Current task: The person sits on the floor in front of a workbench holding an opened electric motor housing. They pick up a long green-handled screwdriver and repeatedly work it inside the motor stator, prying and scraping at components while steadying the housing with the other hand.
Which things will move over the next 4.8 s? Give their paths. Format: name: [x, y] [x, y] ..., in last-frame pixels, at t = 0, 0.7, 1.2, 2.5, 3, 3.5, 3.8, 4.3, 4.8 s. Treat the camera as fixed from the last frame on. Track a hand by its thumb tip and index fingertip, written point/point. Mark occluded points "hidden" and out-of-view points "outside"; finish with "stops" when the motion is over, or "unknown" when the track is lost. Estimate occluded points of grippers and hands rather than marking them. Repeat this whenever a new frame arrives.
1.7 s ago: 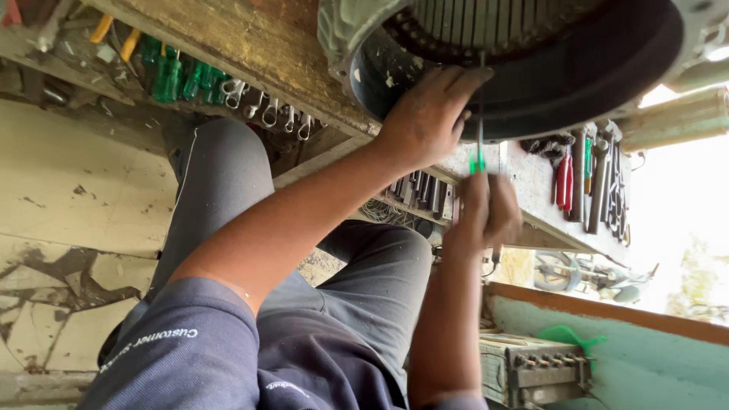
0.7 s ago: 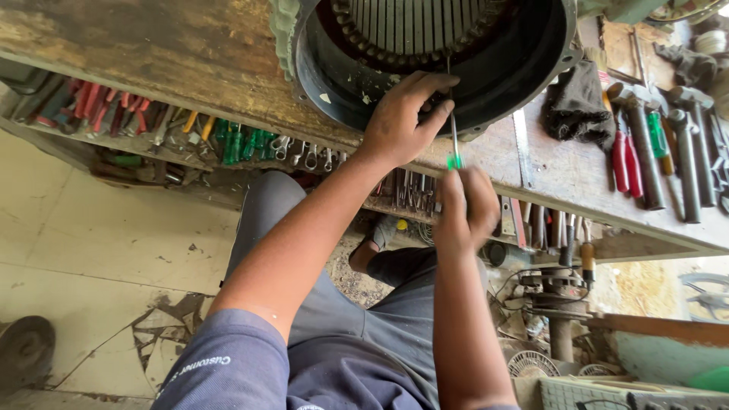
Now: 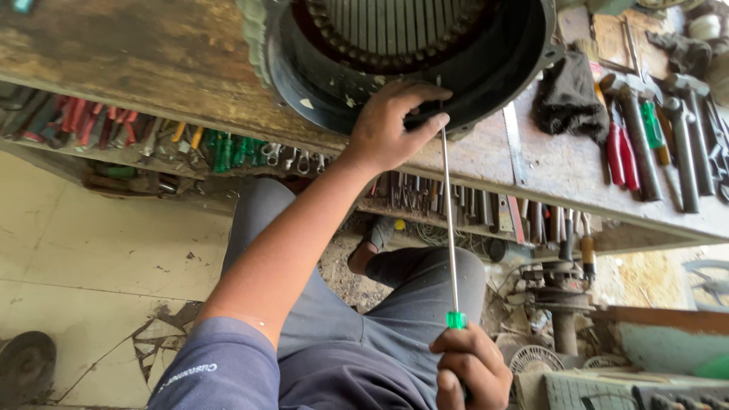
long green-handled screwdriver: [451, 245] [483, 211] [462, 124] [482, 173] [442, 70] [475, 208] [498, 207] [481, 205] [467, 118]
left hand: [446, 120]/[444, 96] [468, 128]/[462, 69] [457, 116]/[462, 64] [448, 110]/[445, 80] [429, 94]/[431, 84] [457, 99]/[447, 94] [459, 101]/[449, 94] [468, 115]/[476, 83] [460, 105]/[471, 67]
right hand: [441, 363]/[443, 359] [522, 352]/[508, 336] [499, 182]/[484, 192] [501, 260]/[492, 254] [432, 135]/[444, 149] [481, 355]/[490, 346] [484, 353]/[511, 357] [456, 357]/[481, 352] [500, 185]/[479, 215]

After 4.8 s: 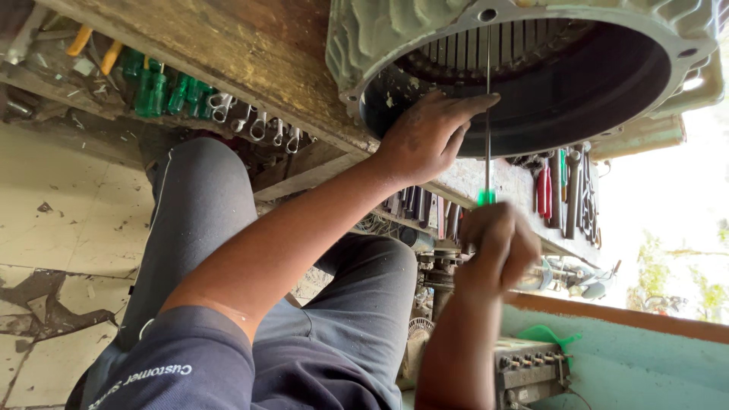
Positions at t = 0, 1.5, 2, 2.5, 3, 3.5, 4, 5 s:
long green-handled screwdriver: [487, 148] [471, 163] [459, 269] [466, 237] [463, 240] [434, 223] [439, 228] [440, 228]
left hand: [468, 126]/[493, 97] [461, 124]/[455, 116] [457, 122]/[451, 115] [465, 143]/[469, 119] [462, 133]/[463, 123] [445, 121]/[439, 101] [444, 87]/[449, 95] [451, 87]/[453, 93]
right hand: [508, 218]/[475, 236] [467, 219]/[463, 239] [491, 363]/[476, 359] [457, 376]/[450, 361] [437, 348]/[462, 335] [391, 338]/[429, 298] [409, 351]/[435, 304] [408, 346]/[434, 303]

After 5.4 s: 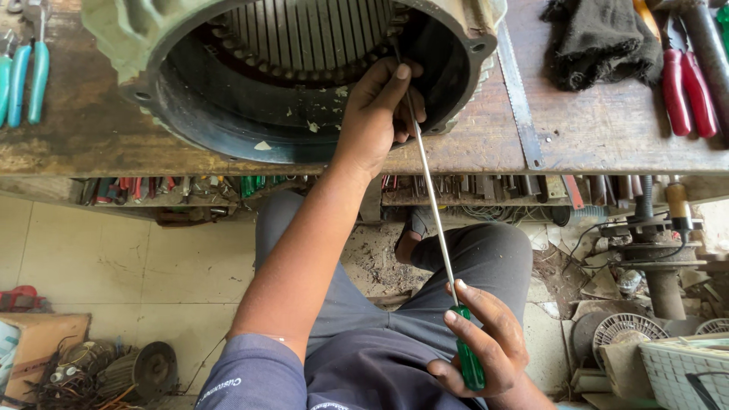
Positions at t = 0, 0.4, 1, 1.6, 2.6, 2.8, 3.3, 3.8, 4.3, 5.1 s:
long green-handled screwdriver: [437, 220] [447, 219] [465, 219] [474, 221] [506, 220] [508, 217] [506, 219] [530, 213] [561, 219] [528, 215]
left hand: [403, 67]/[417, 76] [404, 68]/[418, 78] [412, 63]/[423, 78] [417, 63]/[428, 79] [421, 59]/[433, 80] [419, 61]/[429, 81] [420, 59]/[432, 79] stops
right hand: [428, 360]/[452, 310] [446, 375]/[465, 311] [492, 377]/[493, 310] [513, 387]/[510, 316] [564, 355]/[547, 305] [584, 340]/[560, 295] [568, 352]/[561, 318] [608, 335]/[597, 299] [645, 317]/[624, 275] [614, 353]/[598, 313]

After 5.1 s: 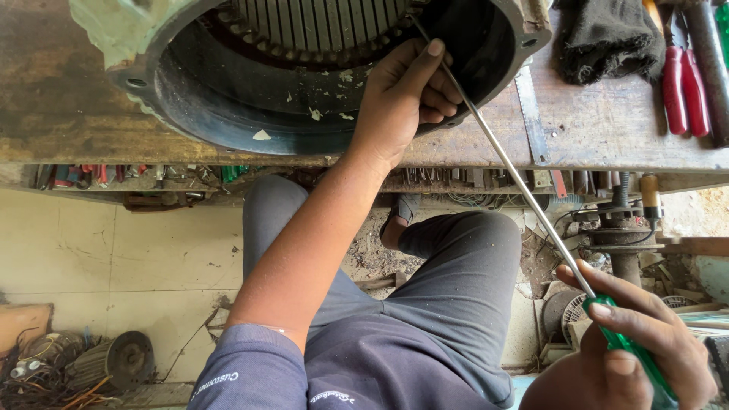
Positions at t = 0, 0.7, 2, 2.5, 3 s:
long green-handled screwdriver: [540, 214] [540, 215] [537, 221] [551, 218] [519, 204]
left hand: [435, 46]/[446, 68] [435, 41]/[444, 64] [428, 41]/[439, 64] [432, 41]/[441, 63] [423, 35]/[435, 56]
right hand: [623, 352]/[603, 311] [619, 354]/[604, 316] [602, 341]/[587, 300] [634, 336]/[617, 297] [584, 325]/[571, 285]

